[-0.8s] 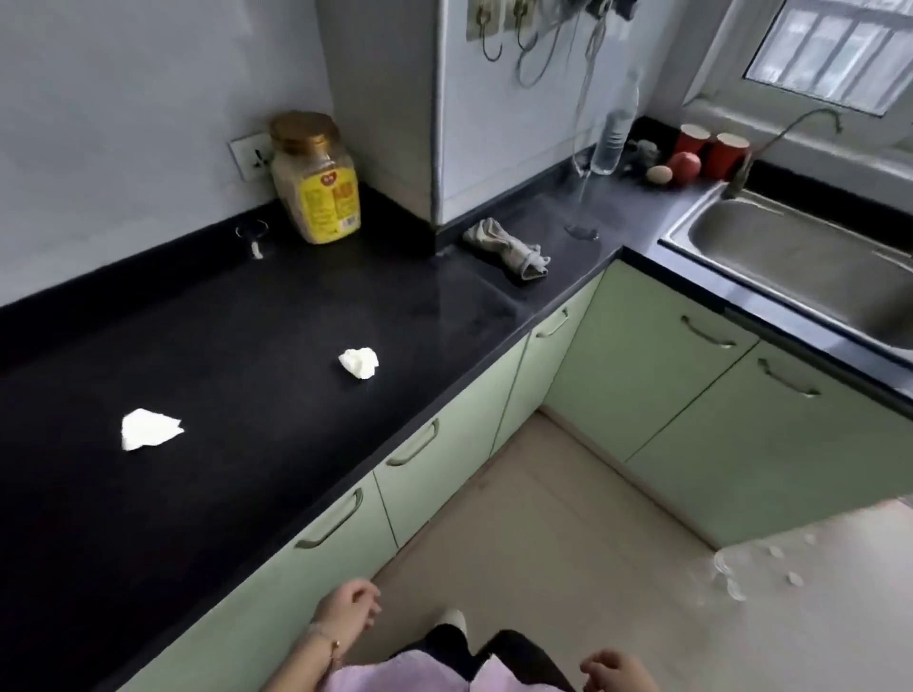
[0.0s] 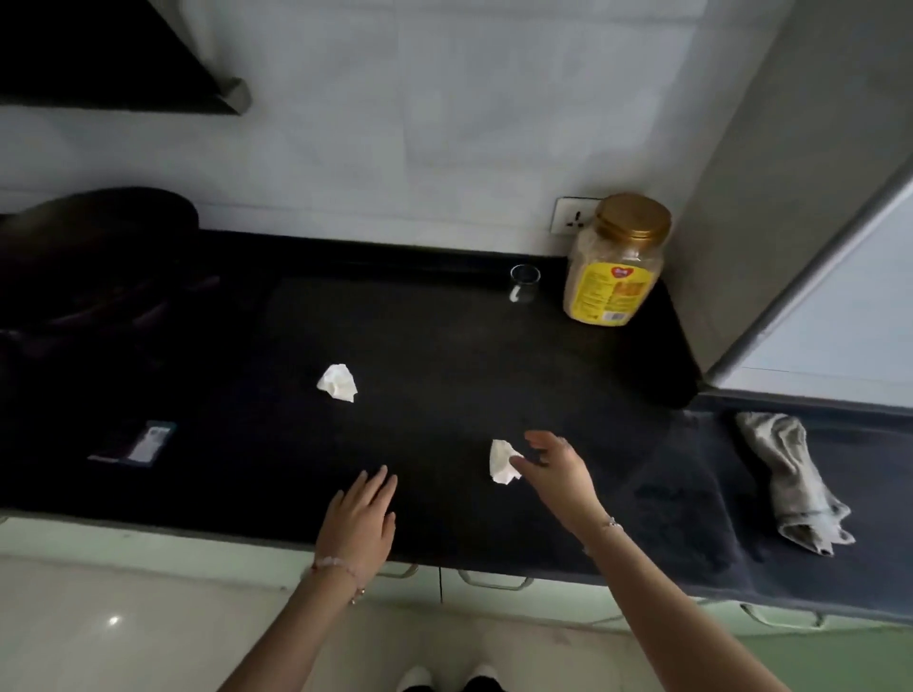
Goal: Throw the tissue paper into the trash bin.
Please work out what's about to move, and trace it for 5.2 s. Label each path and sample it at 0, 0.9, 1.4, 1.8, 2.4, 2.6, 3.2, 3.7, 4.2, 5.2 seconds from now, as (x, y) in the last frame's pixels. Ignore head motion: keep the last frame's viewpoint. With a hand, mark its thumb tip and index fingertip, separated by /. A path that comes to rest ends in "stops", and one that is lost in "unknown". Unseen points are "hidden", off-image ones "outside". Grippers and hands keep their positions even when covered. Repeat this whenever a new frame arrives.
crumpled white tissue: (338, 382) (343, 383) (362, 405) (425, 500) outside outside hidden hidden hidden hidden
crumpled white tissue: (504, 461) (505, 471) (548, 475) (620, 606) outside outside hidden hidden hidden hidden
left hand: (393, 505)/(393, 468) (341, 382)/(329, 363) (379, 395)/(376, 401) (435, 489)/(440, 504) outside outside unknown
right hand: (513, 460)/(524, 438) (505, 458)/(507, 454) (547, 461)/(548, 459) (627, 588)/(616, 592) outside outside unknown

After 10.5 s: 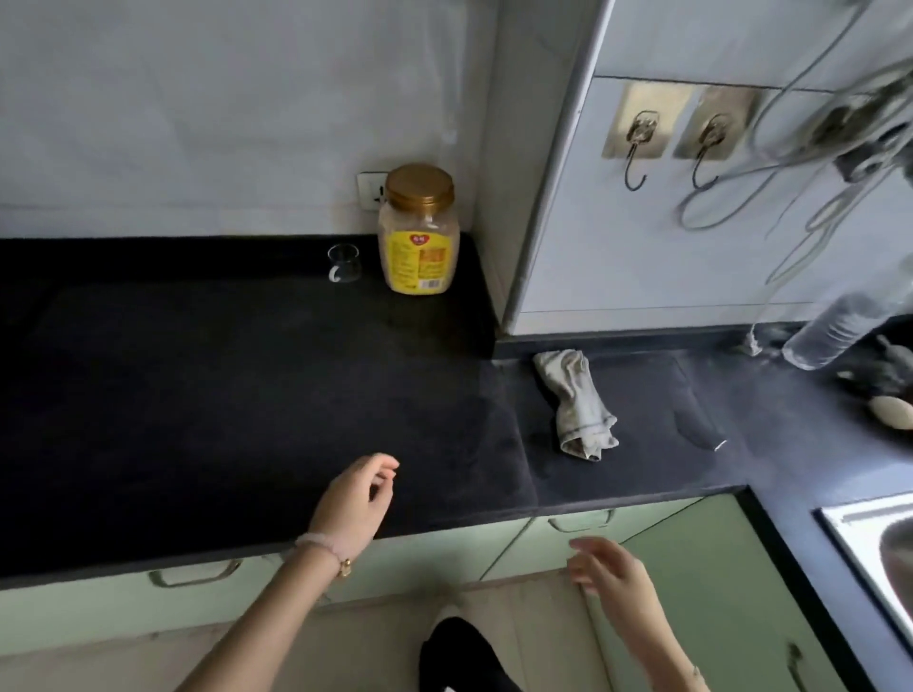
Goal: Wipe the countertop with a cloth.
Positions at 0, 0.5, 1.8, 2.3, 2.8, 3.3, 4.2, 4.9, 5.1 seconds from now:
grey cloth: (576, 404) (566, 402) (812, 526) (765, 444) (738, 430) (739, 438) (713, 438) (640, 451) (519, 454)
left hand: (387, 480)/(402, 471) (401, 440)/(397, 416) (613, 430)/(624, 409) (630, 430)/(628, 405) (587, 434)/(567, 397) (558, 429)/(546, 401) (465, 441)/(464, 412) (447, 439)/(453, 415) (446, 441)/(453, 416)
right hand: (582, 565)/(566, 555) (556, 396)/(568, 367) (844, 506)/(834, 498) (760, 442)/(762, 435) (736, 423)/(731, 408) (750, 431)/(740, 411) (713, 422)/(711, 406) (642, 439)/(639, 419) (528, 462)/(518, 438)

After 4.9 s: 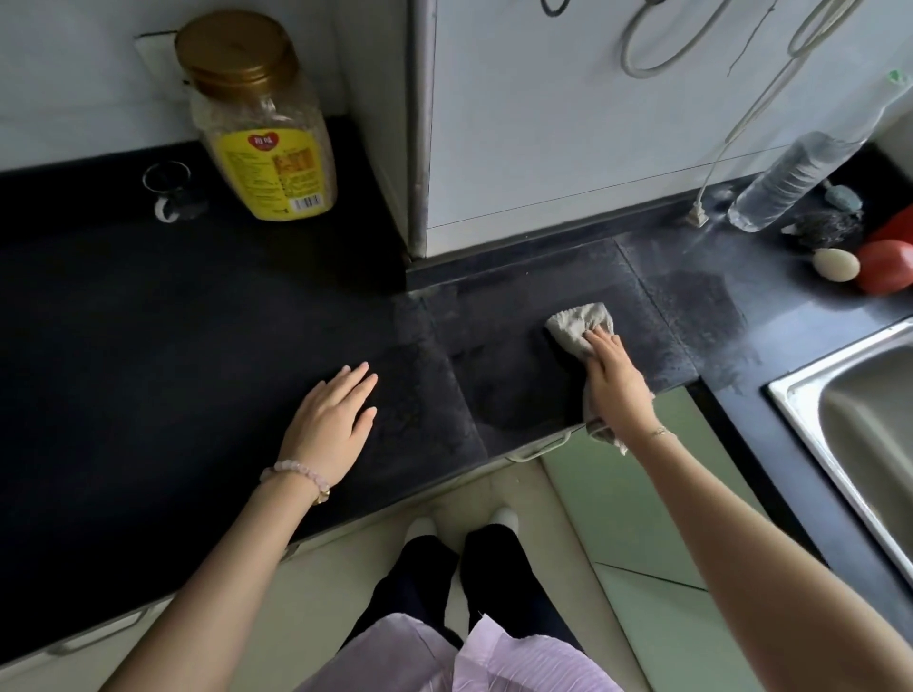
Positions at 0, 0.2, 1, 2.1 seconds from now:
grey cloth: (591, 364) (460, 399) (698, 305) (526, 312)
left hand: (371, 406)/(373, 372) (370, 407)/(373, 374) (467, 376)/(464, 351) (376, 423)/(368, 407)
right hand: (592, 354)/(587, 329) (470, 410)/(455, 383) (702, 293)/(699, 280) (516, 303)/(510, 274)

